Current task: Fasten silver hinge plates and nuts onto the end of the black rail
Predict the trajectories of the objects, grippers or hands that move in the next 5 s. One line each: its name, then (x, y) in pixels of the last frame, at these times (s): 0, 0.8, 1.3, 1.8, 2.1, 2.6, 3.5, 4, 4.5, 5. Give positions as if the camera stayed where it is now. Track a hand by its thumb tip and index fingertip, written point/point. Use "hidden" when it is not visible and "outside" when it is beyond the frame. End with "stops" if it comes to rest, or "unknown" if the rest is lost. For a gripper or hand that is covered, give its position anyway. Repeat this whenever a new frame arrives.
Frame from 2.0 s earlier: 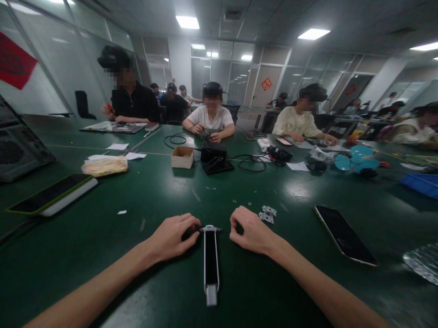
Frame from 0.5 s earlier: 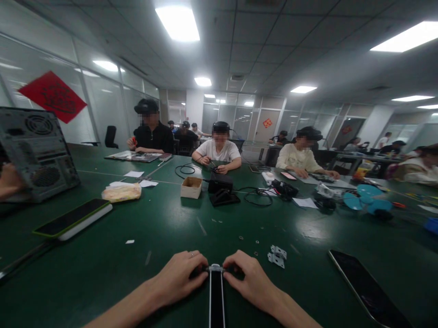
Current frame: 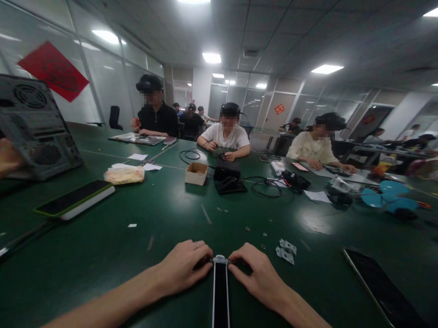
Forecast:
black rail with silver edges: (220, 295) (224, 304) stops

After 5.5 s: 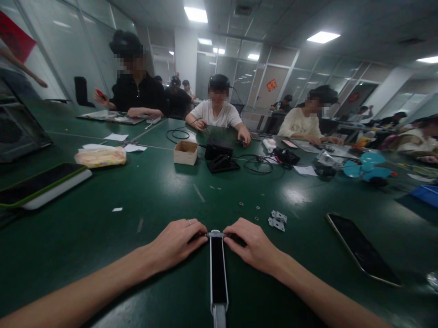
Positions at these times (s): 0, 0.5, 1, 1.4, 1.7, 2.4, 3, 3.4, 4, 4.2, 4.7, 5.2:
right hand: (227, 239)/(223, 238) (226, 239)/(221, 237) (226, 239)/(222, 237) (226, 239)/(222, 237) (227, 240)/(222, 237) (265, 208)/(259, 206) (254, 226)/(257, 226) (254, 225)/(254, 228) (255, 228)/(257, 229) (257, 227)/(257, 230) (249, 228)/(248, 231) (234, 234)/(230, 236)

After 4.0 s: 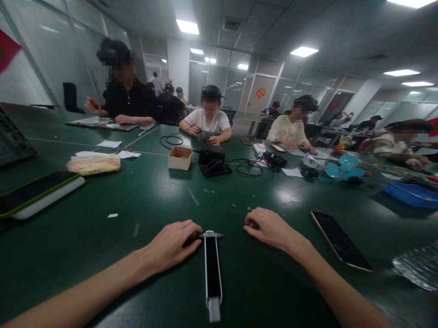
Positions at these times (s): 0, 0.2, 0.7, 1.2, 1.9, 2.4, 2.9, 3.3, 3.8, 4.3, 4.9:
black rail with silver edges: (212, 271) (212, 271) (212, 270) (213, 270) (212, 270) (211, 267) (209, 260) (209, 260) (210, 267) stops
left hand: (197, 241)/(202, 236) (198, 241)/(202, 236) (197, 240)/(201, 236) (198, 239)/(201, 237) (200, 240)/(204, 232) (205, 243)/(210, 246) (183, 230)/(192, 229) (187, 234)/(192, 232) (192, 240)/(200, 238) (195, 240)/(202, 237) (199, 239)/(198, 237)
right hand: (246, 228)/(248, 228) (248, 226)/(248, 229) (240, 227)/(240, 230) (226, 233)/(223, 235) (220, 245)/(215, 246) (220, 249)/(214, 254) (233, 228)/(229, 229) (227, 238)/(224, 239) (223, 239)/(221, 239) stops

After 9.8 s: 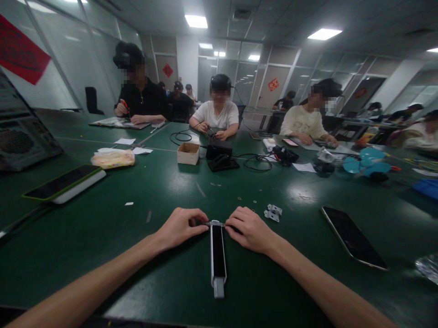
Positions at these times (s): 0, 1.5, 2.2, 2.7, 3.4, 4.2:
right hand: (227, 228)/(226, 227) (227, 228)/(226, 227) (226, 228)/(225, 226) (260, 202)/(257, 202) (242, 200)/(239, 197) (243, 201)/(239, 201)

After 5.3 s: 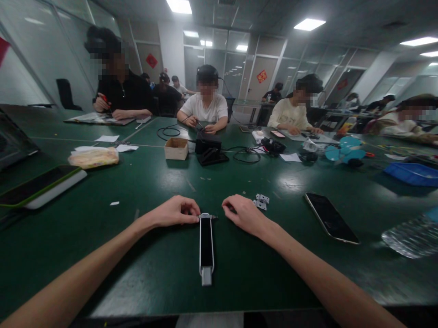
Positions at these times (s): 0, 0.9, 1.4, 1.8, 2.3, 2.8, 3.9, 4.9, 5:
black rail with silver edges: (206, 246) (204, 248) (204, 232) (204, 234) (205, 246) stops
right hand: (225, 209)/(223, 209) (220, 220)/(216, 220) (216, 222)/(213, 222) (213, 223)/(210, 221) (215, 222)/(213, 220) stops

